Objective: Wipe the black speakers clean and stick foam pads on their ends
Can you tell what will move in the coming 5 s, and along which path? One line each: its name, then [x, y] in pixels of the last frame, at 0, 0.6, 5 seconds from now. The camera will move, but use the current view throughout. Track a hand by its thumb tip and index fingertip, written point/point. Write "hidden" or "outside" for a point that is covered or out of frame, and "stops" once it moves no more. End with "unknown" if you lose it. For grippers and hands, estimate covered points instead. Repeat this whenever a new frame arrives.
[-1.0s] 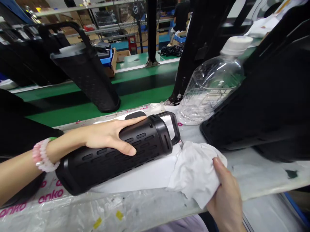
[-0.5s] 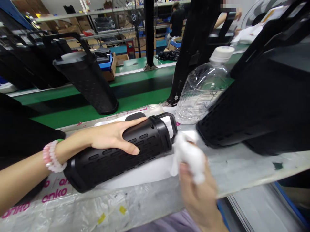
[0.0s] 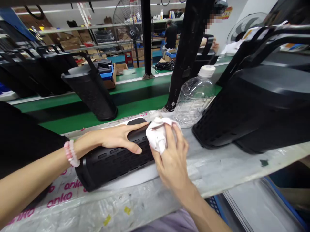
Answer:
black speaker with handle: [124, 157] [127, 155] [130, 162]
white cloth: [160, 133] [203, 165] hidden
right hand: [160, 153]/[158, 138] [208, 164]/[212, 156] unknown

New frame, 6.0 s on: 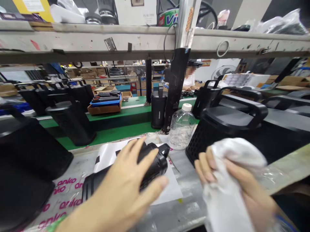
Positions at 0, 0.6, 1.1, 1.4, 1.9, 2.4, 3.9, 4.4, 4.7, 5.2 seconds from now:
black speaker with handle: [127, 175] [125, 176] [126, 174] [126, 175] [126, 175] [126, 176] [125, 174] [125, 166] [139, 147] [132, 147]
white cloth: [230, 177] [164, 130] [163, 136] [163, 137] [164, 137] [164, 137] [164, 137] [186, 137] [163, 138] [141, 144]
left hand: [159, 188]/[155, 153] [142, 170]/[144, 141] [149, 154]/[149, 142] [150, 153]/[149, 141] [151, 154]/[149, 146] [152, 155]/[149, 144] [154, 162]/[152, 144] [146, 156]/[136, 124] [137, 136]/[112, 113] [116, 110]/[122, 114]
right hand: [209, 153]/[206, 163] [159, 132]/[156, 127] [158, 137]/[155, 131] [159, 138]/[155, 132] [159, 139]/[156, 132] [159, 139]/[156, 132] [159, 139]/[157, 131] [180, 132]/[175, 129] [153, 141]/[153, 126] [141, 149]/[135, 145]

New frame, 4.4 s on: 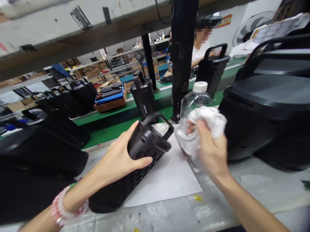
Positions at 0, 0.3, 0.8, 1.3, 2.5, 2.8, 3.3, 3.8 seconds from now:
black speaker with handle: [132, 166] [136, 149] [125, 151] [121, 146] [121, 144] [121, 142] [121, 143] [120, 141]
white cloth: [201, 129] [169, 134] [139, 148] [125, 131] [124, 132] [133, 126] [155, 126] [128, 131]
left hand: [151, 155]/[137, 120] [130, 140]/[103, 112] [102, 109]/[112, 112] [98, 113]/[105, 110] [98, 114]/[105, 112] [98, 115]/[104, 116] [98, 114]/[103, 116] [98, 114]/[105, 111]
right hand: [192, 124]/[184, 119] [155, 140]/[155, 120] [140, 153]/[131, 150] [126, 138]/[115, 134] [128, 134]/[116, 129] [135, 127]/[125, 124] [151, 119]/[151, 115] [124, 139]/[114, 127]

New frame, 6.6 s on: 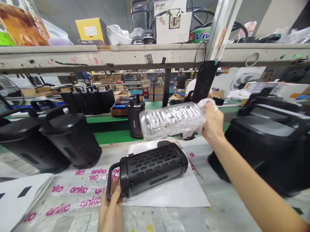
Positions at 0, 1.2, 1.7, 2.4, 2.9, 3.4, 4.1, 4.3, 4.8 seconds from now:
black speaker with handle: [151, 169] [152, 164] stops
white cloth: [206, 111] [145, 177] [160, 182] [136, 176] [136, 178] [137, 175] [139, 172] [139, 172] [136, 171]
clear plastic bottle with white cap: [173, 121] [197, 134] stops
left hand: [118, 182]/[115, 175] [122, 192]/[119, 178] [157, 200]/[162, 190] [134, 181]/[120, 162] [135, 184]/[119, 161] stops
right hand: [204, 100]/[195, 105] [147, 160]/[147, 167] [156, 179]/[163, 163] [133, 174]/[135, 184] [133, 175]/[133, 180] [133, 174]/[137, 181] [140, 171]/[138, 181] [140, 170]/[138, 180] [138, 170]/[133, 178]

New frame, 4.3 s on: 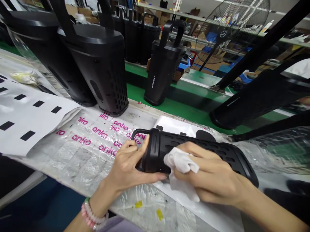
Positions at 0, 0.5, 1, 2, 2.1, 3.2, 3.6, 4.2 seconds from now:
black speaker with handle: [196, 159] [195, 160] [196, 159] [200, 160] [200, 160] [195, 162] [194, 159] [179, 157]
white cloth: [181, 168] [177, 165] [178, 160] hidden hidden [173, 182] [230, 212] outside
left hand: [168, 173]/[157, 134] [168, 176]/[156, 134] [167, 174]/[155, 134] [167, 178]/[156, 135] [168, 178]/[156, 135] [166, 179]/[152, 133] [163, 180]/[156, 139] [151, 138]/[137, 147]
right hand: [184, 168]/[176, 179] [181, 165]/[169, 171] [178, 168]/[170, 173] unknown

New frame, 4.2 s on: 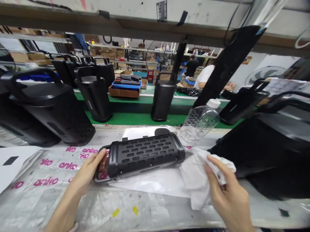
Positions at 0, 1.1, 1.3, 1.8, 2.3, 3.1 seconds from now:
black speaker with handle: [144, 156] [156, 180] [146, 184] [152, 167] [147, 172] [151, 180]
white cloth: [203, 175] [135, 183] [187, 153] [199, 156] [191, 166] hidden
left hand: [111, 149]/[105, 162] [83, 189]/[88, 201] [83, 189]/[89, 202] [85, 165]/[96, 155] [104, 181]/[104, 160] [104, 184]/[96, 166]
right hand: [205, 169]/[206, 158] [135, 202]/[122, 184] [182, 167]/[176, 155] [196, 163]/[192, 153] [182, 175]/[184, 156] [196, 166]/[188, 158]

